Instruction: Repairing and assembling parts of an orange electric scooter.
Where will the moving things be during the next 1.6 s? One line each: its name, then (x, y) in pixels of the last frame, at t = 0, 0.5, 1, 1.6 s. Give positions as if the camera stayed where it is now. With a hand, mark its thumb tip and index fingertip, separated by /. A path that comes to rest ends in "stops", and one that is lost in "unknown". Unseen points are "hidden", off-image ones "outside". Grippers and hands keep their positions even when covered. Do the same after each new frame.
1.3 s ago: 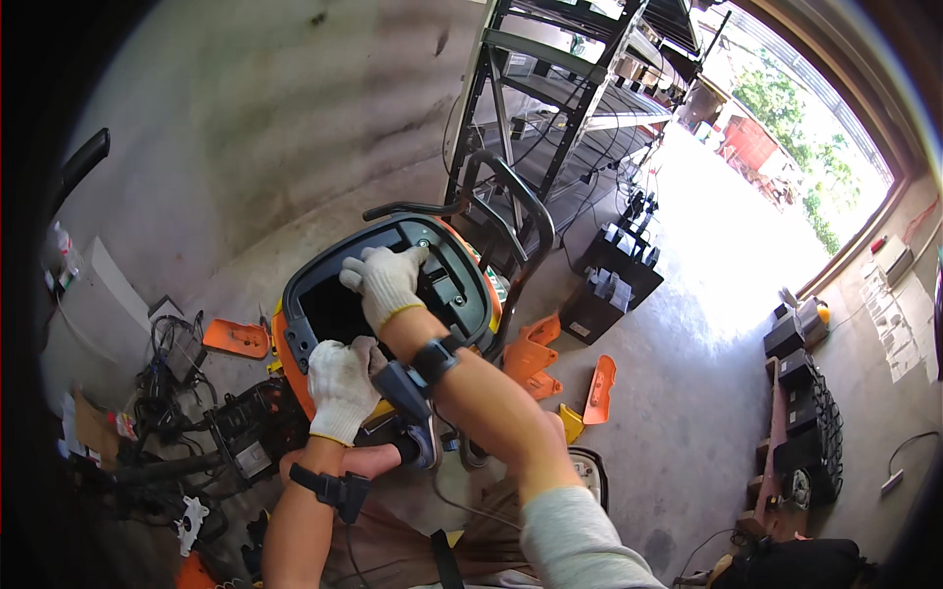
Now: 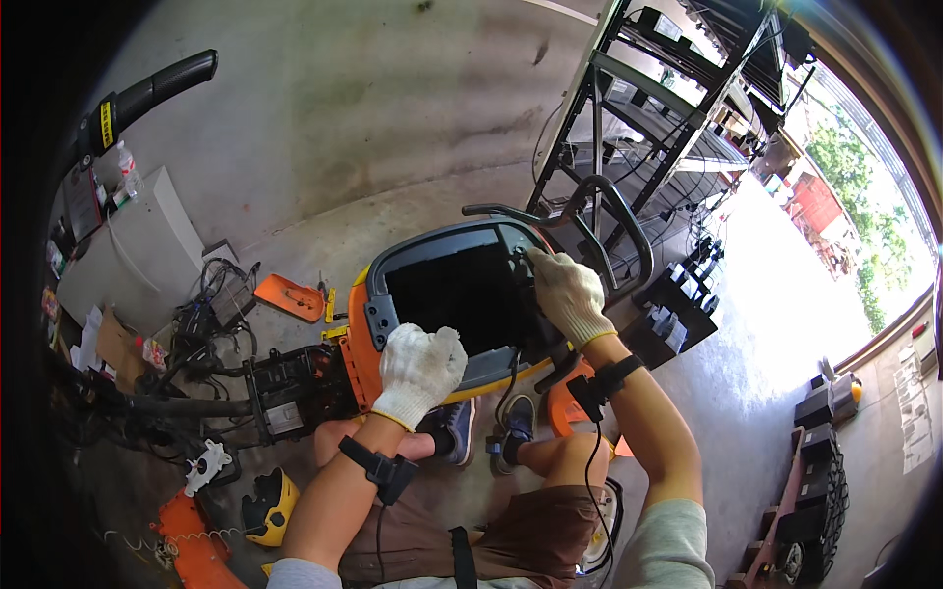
right hand: (542, 272)/(533, 256) (505, 273)/(501, 269) (514, 252)/(498, 271) (539, 260)/(541, 255)

